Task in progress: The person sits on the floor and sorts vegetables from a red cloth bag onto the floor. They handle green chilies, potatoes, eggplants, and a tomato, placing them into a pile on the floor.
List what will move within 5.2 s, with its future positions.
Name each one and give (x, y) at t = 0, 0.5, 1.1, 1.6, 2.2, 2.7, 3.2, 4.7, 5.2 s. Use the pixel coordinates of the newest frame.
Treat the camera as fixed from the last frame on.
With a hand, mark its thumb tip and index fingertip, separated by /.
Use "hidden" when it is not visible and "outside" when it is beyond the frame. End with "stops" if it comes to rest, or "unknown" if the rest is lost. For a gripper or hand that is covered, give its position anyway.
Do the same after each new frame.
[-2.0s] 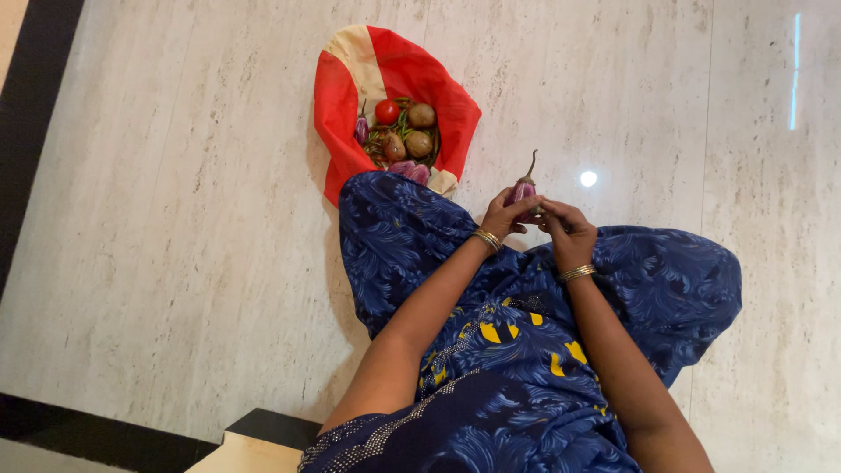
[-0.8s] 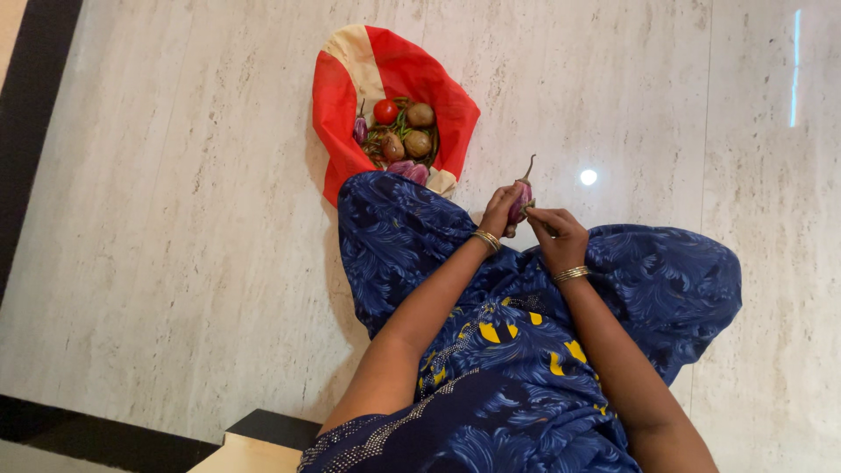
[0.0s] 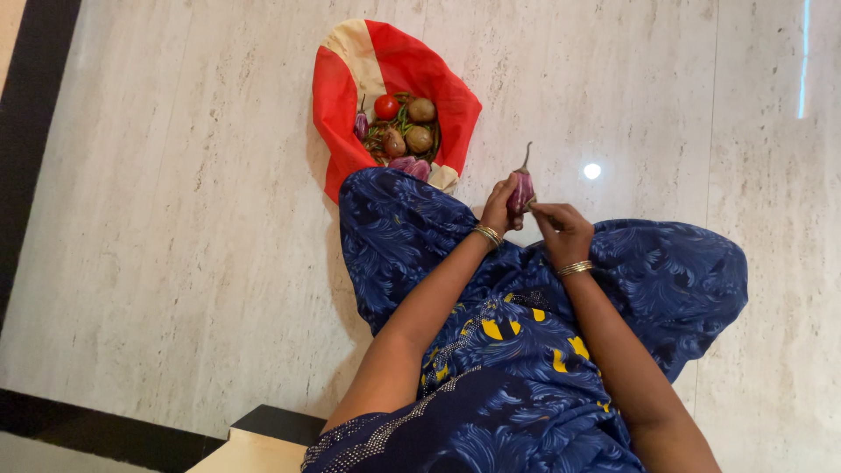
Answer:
purple striped eggplant: (520, 191) (523, 193) (527, 205) (540, 222) (534, 207) (521, 200) (543, 149) (568, 84) (568, 84)
small dark folded cloth: (530, 204) (526, 207) (538, 208) (562, 207) (552, 209) (534, 209) hidden (547, 204) (529, 211)
left hand: (509, 175)/(518, 185) (514, 177)/(525, 192) (523, 185)/(529, 200) (540, 197)/(552, 210) (535, 197)/(539, 198) (519, 188)/(524, 197) (520, 188)/(524, 185) (431, 130)/(435, 122) (426, 127)/(425, 126)
right hand: (538, 212)/(538, 203) (533, 215)/(532, 207) (543, 214)/(543, 205) (566, 202)/(567, 193) (556, 209)/(557, 200) (535, 214)/(535, 199) (532, 167)/(550, 133) (544, 203)/(543, 195) (530, 217)/(531, 202)

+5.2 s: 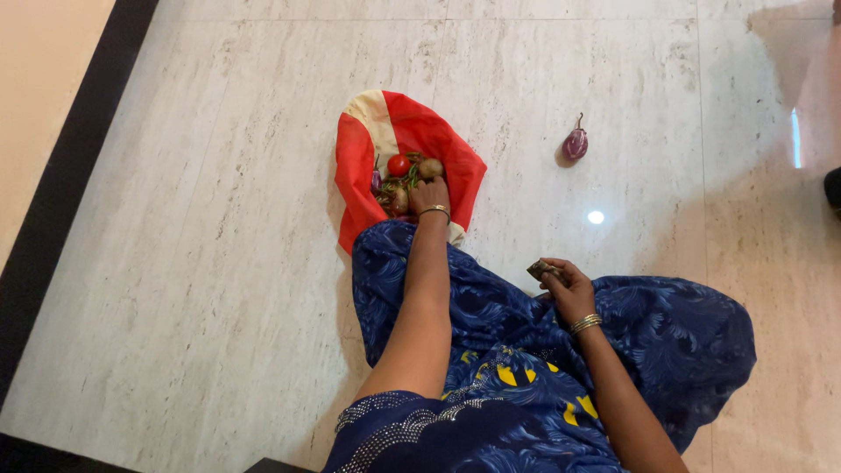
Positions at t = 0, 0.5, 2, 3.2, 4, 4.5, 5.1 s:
left hand: (440, 187)/(439, 185) (426, 181)/(413, 162) (538, 272)/(539, 249) (538, 277)/(540, 254) (540, 282)/(545, 262) (531, 261)/(534, 256) (529, 265)/(527, 253)

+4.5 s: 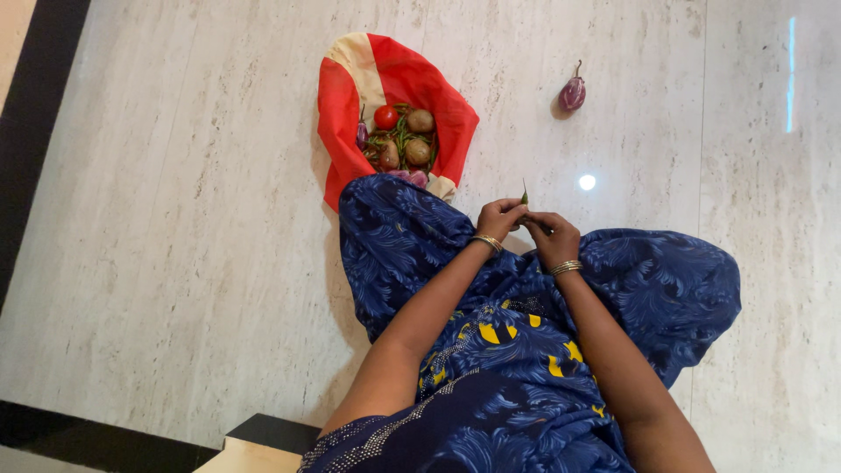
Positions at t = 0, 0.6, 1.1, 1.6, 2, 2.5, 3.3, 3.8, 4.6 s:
green chili: (524, 201) (526, 203) (523, 184) (524, 170) stops
left hand: (522, 208)/(525, 203) (520, 212)/(518, 200) (522, 202)/(524, 189) (522, 192)/(526, 174) (422, 140)/(415, 132) (423, 154)/(421, 153) (428, 160)/(429, 147) (421, 135)/(420, 128) (523, 213)/(525, 207)
right hand: (530, 221)/(530, 212) (531, 223)/(532, 215) (530, 223)/(533, 214) (537, 222)/(539, 213) (533, 224)/(535, 215) (529, 226)/(530, 217) (527, 229)/(528, 219) (525, 228)/(526, 219) (541, 213)/(544, 201)

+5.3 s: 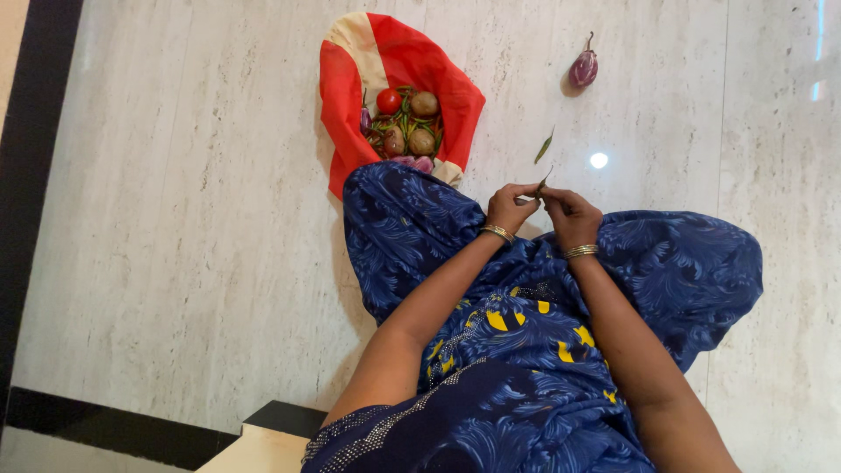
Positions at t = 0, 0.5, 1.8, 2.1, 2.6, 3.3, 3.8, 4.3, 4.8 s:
green chili: (540, 188) (543, 195) (536, 182) (536, 179) (535, 148) stops
left hand: (538, 200)/(537, 185) (536, 207)/(543, 187) (531, 193)/(536, 175) (533, 186)/(534, 179) (526, 163)/(528, 157) (528, 150)/(535, 146) (426, 110)/(429, 109) (434, 119)/(425, 112) (519, 183)/(519, 169)
right hand: (550, 196)/(549, 189) (551, 194)/(551, 187) (542, 196)/(542, 188) (542, 195)/(541, 188) (538, 194)/(544, 179) (532, 210)/(530, 187) (536, 205)/(532, 194) (540, 206)/(537, 196) (549, 193)/(547, 181)

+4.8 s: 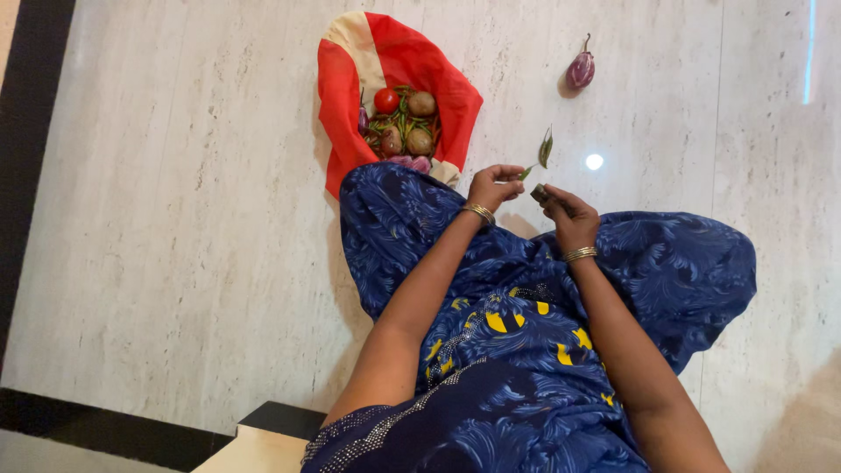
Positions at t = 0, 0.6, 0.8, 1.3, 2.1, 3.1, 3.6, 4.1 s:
small dark folded cloth: (541, 194) (539, 199) (546, 194) (545, 195) (543, 199) (524, 209) stops
green chili: (524, 173) (538, 185) (542, 187) (542, 189) (539, 187) (532, 147) (551, 146) (567, 144)
left hand: (520, 186)/(520, 171) (534, 199)/(536, 180) (537, 205)/(539, 187) (535, 206)/(539, 186) (532, 196)/(534, 186) (527, 154)/(528, 149) (532, 150)/(535, 144) (402, 101)/(401, 99)
right hand: (551, 198)/(549, 186) (543, 202)/(541, 192) (550, 196)/(551, 185) (548, 198)/(548, 187) (546, 200)/(544, 190) (529, 216)/(523, 208) (525, 220)/(516, 210) (527, 222)/(522, 213)

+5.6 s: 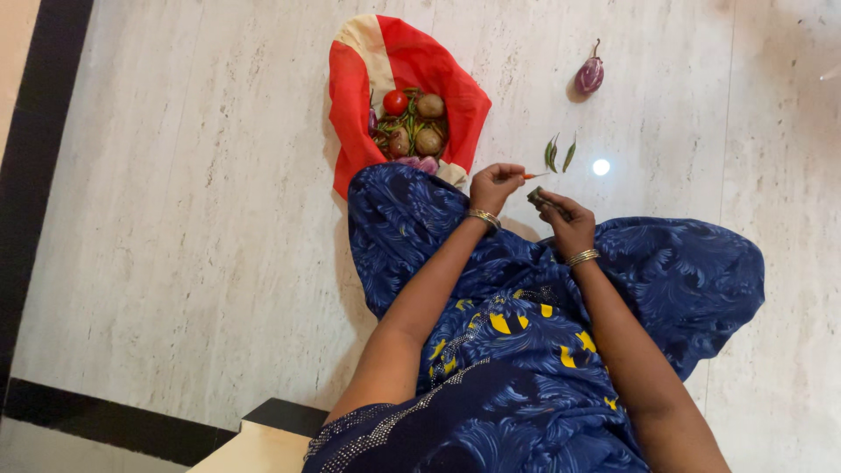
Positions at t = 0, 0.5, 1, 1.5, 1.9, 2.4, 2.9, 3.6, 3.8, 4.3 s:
small dark folded cloth: (540, 198) (545, 200) (550, 200) (550, 197) (545, 195) (545, 202) (533, 216) stops
orange-red chili: (528, 176) (543, 186) (547, 191) (548, 187) (546, 182) (542, 183) (557, 144) (570, 146) stops
left hand: (523, 177)/(522, 168) (537, 196)/(538, 181) (543, 205)/(543, 191) (543, 203)/(546, 187) (536, 193)/(541, 184) (542, 190)/(542, 185) (554, 159)/(557, 154) (432, 100)/(428, 95) (431, 120)/(433, 116) (443, 134)/(440, 126)
right hand: (544, 205)/(543, 193) (547, 204)/(548, 192) (552, 201)/(554, 190) (554, 200)/(556, 188) (549, 201)/(551, 192) (543, 203)/(544, 196) (537, 218)/(531, 211) stops

